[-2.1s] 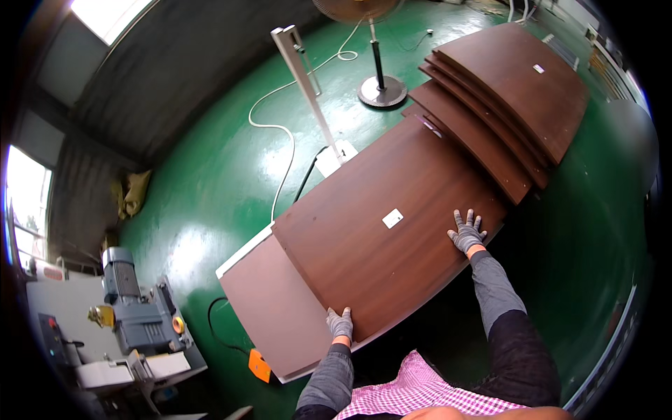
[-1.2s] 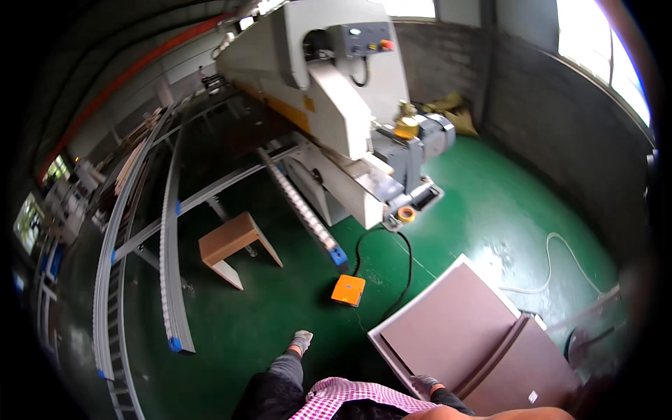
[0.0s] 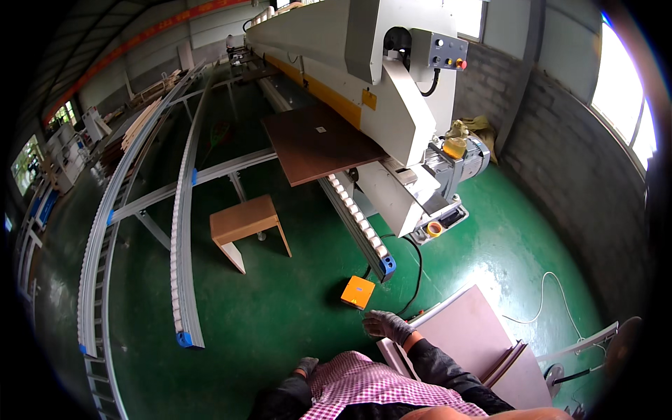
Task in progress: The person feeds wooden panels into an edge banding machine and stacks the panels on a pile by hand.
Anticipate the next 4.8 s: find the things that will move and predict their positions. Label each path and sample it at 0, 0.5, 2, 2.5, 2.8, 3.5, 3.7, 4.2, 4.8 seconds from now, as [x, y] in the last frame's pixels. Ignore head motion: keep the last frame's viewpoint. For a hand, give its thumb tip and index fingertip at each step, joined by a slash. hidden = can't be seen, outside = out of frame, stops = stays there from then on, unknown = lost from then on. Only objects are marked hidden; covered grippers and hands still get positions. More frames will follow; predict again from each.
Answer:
brown wooden panel with white label: [320, 140] [320, 140] [444, 272] [502, 376] [523, 410] [542, 417] [539, 411] [533, 364] [533, 364]
left hand: [320, 359]/[318, 360] [309, 370]/[308, 368] [334, 219]/[321, 206] [410, 312]/[406, 302] [446, 363]/[436, 364] [468, 401]/[467, 394] [446, 410]/[446, 405] [338, 340]/[336, 343] [288, 268]/[288, 269]
right hand: [372, 310]/[366, 316] [368, 276]/[352, 283] [469, 353]/[455, 353] outside outside outside outside [416, 398]/[415, 399] [396, 357]/[393, 359]

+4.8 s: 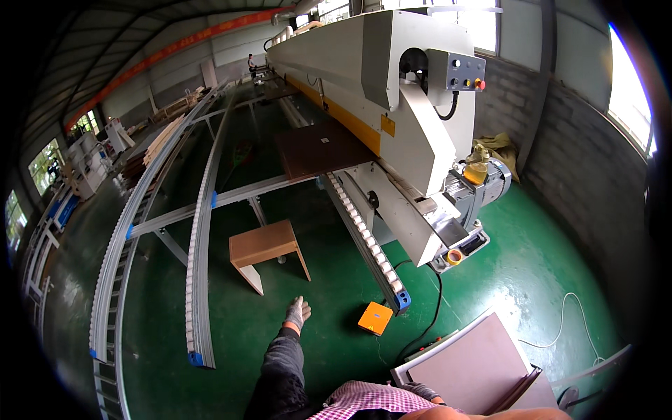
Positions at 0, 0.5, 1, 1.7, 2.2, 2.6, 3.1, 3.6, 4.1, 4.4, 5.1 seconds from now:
brown wooden panel with white label: [322, 146] [322, 146] [322, 146] [371, 211] [394, 244] [436, 289] [503, 399] outside outside outside outside
left hand: [300, 297]/[299, 298] [303, 253]/[301, 253] [305, 247]/[299, 244] [336, 263]/[324, 246] [362, 308]/[348, 285] [347, 249]/[333, 237] [422, 344]/[415, 342] [468, 412]/[464, 401] outside/[488, 418] outside outside
right hand: [405, 386]/[403, 387] [409, 388]/[407, 389] [398, 356]/[393, 357] [407, 306]/[391, 314] [408, 313]/[394, 310] [467, 369]/[456, 366] outside unknown

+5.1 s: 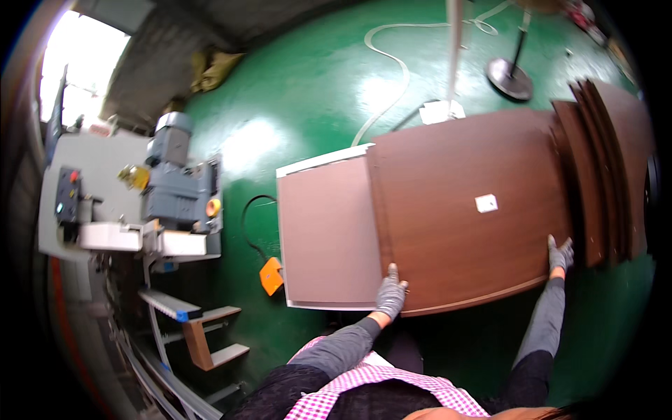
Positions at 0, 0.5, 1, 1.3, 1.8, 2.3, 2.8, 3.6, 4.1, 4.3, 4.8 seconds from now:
brown wooden panel with white label: [476, 209] [484, 193] [501, 176] [501, 176] [501, 176] [501, 176] [501, 176] [501, 176] hidden hidden hidden
brown wooden panel with white label and dark spots: [130, 293] [130, 293] [130, 293] [130, 293] [148, 295] [155, 301] [176, 295] [378, 254] [471, 214] [477, 208] [471, 212]
left hand: [404, 283]/[390, 265] [333, 330]/[334, 324] [233, 344]/[234, 343] [181, 335]/[180, 337] [179, 328]/[180, 333] [201, 342]/[201, 343] [166, 319]/[164, 320] [268, 290]/[273, 293] [374, 276]/[370, 272] [383, 273]/[378, 268] [358, 301]/[357, 296]
right hand: [549, 237]/[569, 237] [394, 280]/[417, 263] [241, 319]/[249, 315] [214, 310]/[226, 304] [192, 311]/[208, 301] [198, 314]/[202, 315] [230, 324]/[236, 319] [498, 272]/[505, 269] [507, 259]/[524, 247] unknown

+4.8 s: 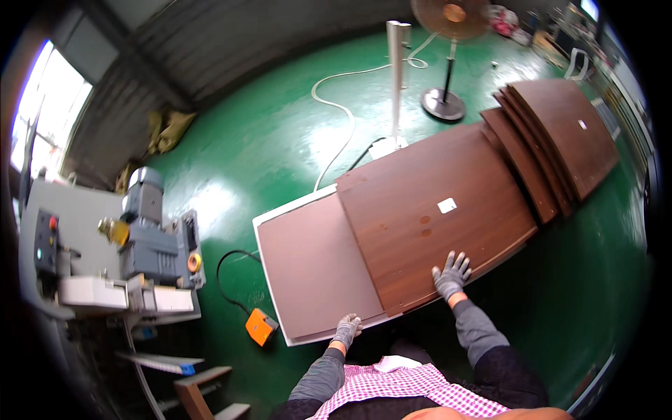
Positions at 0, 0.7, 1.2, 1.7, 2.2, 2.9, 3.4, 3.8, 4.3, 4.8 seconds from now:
brown wooden panel with white label: hidden hidden hidden hidden hidden [122, 371] [121, 376] [150, 360] [264, 348] [444, 226]
left hand: [358, 318]/[356, 314] [253, 403]/[249, 398] [209, 412]/[216, 403] [194, 414]/[200, 407] [176, 400]/[175, 398] [185, 390]/[174, 389] [175, 386]/[165, 386] [164, 374]/[169, 376] [233, 377]/[225, 363] [333, 306]/[327, 307]
right hand: [435, 270]/[454, 253] [312, 351]/[319, 344] [303, 350]/[310, 345] [283, 341]/[288, 337] [266, 349]/[275, 350] [205, 360]/[220, 352] [210, 367]/[214, 362] [274, 340]/[280, 338] [438, 286]/[440, 295] [468, 254]/[484, 240]

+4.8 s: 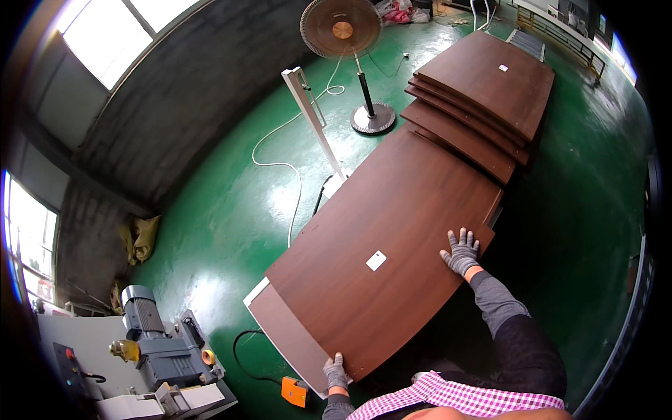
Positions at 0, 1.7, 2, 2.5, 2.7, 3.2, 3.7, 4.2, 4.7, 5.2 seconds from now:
brown wooden panel with white label: [377, 261] [267, 387] stops
left hand: [339, 351]/[337, 354] outside outside outside outside outside outside outside outside outside
right hand: [443, 252]/[453, 231] [365, 366]/[366, 347] [328, 375]/[331, 370] outside outside outside outside outside outside [391, 341]/[396, 341]

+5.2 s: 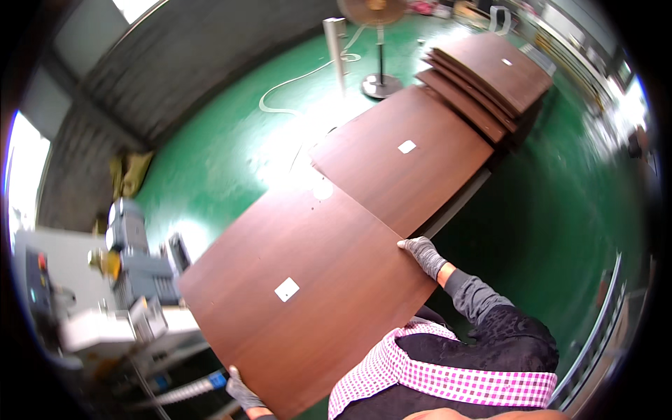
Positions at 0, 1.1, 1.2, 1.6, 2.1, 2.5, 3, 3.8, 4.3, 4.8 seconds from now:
brown wooden panel with pink and white stickers: [296, 290] [443, 103] [435, 106] [406, 131] [383, 177] [305, 283] stops
brown wooden panel with white label: hidden hidden hidden hidden hidden hidden hidden hidden [154, 414] [181, 376]
left hand: [231, 365]/[241, 363] [355, 224]/[350, 231] [358, 221]/[354, 229] [382, 243]/[377, 245] [334, 339]/[335, 339] [323, 391]/[322, 391] [340, 390]/[342, 389] outside outside outside
right hand: [401, 244]/[403, 248] [467, 173]/[480, 164] [469, 171]/[482, 162] [461, 178]/[473, 170] [402, 248]/[416, 223] [319, 321]/[320, 316] [257, 382]/[264, 383] [223, 387]/[235, 391] [219, 396]/[225, 399] [268, 373]/[268, 364]

